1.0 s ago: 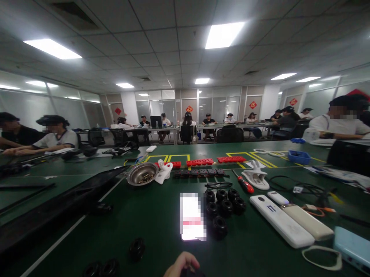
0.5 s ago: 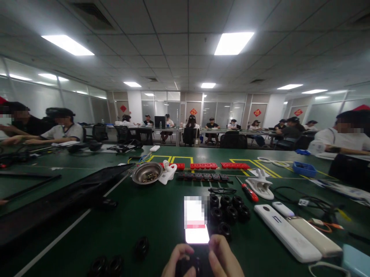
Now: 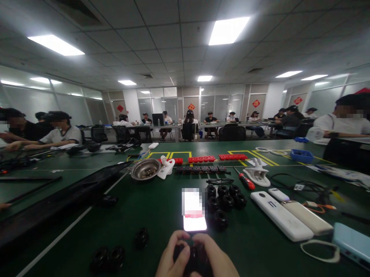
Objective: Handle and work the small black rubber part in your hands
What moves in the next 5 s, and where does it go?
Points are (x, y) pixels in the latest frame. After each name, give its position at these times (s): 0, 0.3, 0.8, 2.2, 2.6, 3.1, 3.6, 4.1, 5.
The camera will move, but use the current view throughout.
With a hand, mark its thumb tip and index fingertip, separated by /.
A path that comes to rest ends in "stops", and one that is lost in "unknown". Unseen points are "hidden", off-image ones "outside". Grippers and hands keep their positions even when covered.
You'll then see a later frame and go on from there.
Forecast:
left hand: (187, 244)/(189, 239) (188, 246)/(188, 236) (189, 253)/(187, 237) (190, 248)/(188, 238) (189, 248)/(187, 238) (188, 248)/(187, 236) (187, 242)/(187, 237) (188, 242)/(189, 239) (186, 245)/(187, 238)
right hand: (191, 273)/(191, 252) (195, 267)/(192, 254) (196, 262)/(196, 260) (195, 264)/(194, 255) (195, 261)/(195, 250) (195, 261)/(196, 253) (193, 263)/(194, 251) (195, 261)/(192, 240) (195, 261)/(192, 247)

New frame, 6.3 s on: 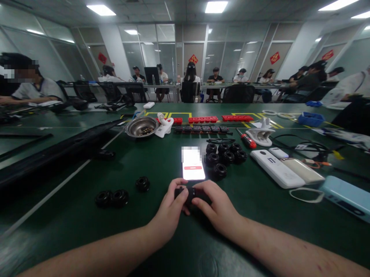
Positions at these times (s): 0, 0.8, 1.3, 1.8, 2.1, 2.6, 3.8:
right hand: (195, 199)/(193, 194) (194, 203)/(189, 187) (193, 203)/(192, 194) (194, 200)/(195, 197) (194, 198)/(196, 193) (195, 199)/(192, 193) (196, 205)/(190, 188)

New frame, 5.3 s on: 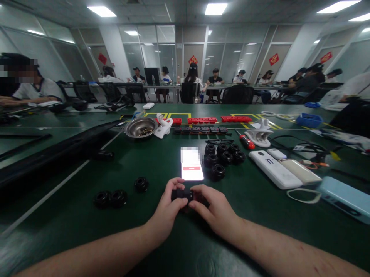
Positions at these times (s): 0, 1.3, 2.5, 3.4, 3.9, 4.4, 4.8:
left hand: (185, 196)/(183, 183) (183, 187)/(184, 186) (184, 189)/(185, 187) (184, 189)/(186, 188) (185, 191)/(185, 185) stops
right hand: (192, 203)/(190, 196) (193, 205)/(186, 186) (190, 210)/(186, 189) (190, 206)/(188, 194) (191, 203)/(190, 195) (191, 201)/(194, 199) (192, 203)/(189, 187)

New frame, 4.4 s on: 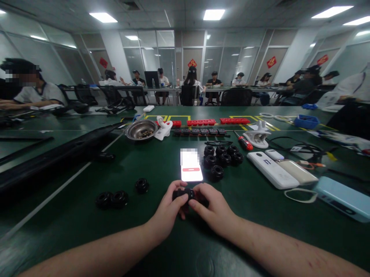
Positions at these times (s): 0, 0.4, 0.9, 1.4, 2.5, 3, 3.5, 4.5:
left hand: (186, 194)/(186, 187) (185, 192)/(184, 186) (184, 188)/(186, 187) (184, 189)/(185, 186) (182, 187)/(183, 184) (185, 191)/(184, 185) (183, 196)/(183, 184) (183, 188)/(185, 186)
right hand: (191, 201)/(193, 199) (191, 203)/(189, 188) (192, 204)/(189, 188) (191, 203)/(190, 193) (192, 202)/(188, 192) (192, 201)/(189, 192) (191, 202)/(192, 198) (191, 207)/(189, 186)

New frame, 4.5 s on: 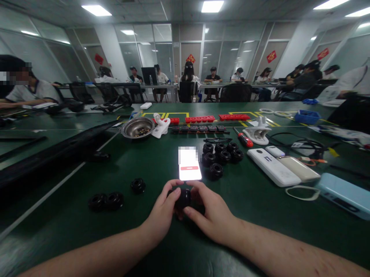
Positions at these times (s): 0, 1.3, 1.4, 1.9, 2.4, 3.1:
left hand: (180, 188)/(182, 186) (182, 193)/(182, 184) (182, 197)/(181, 182) (183, 197)/(182, 184) (183, 193)/(182, 184) (185, 196)/(184, 186)
right hand: (189, 208)/(186, 186) (185, 213)/(188, 196) (185, 210)/(189, 200) (188, 203)/(192, 203) (187, 204)/(188, 195) (189, 202)/(188, 195)

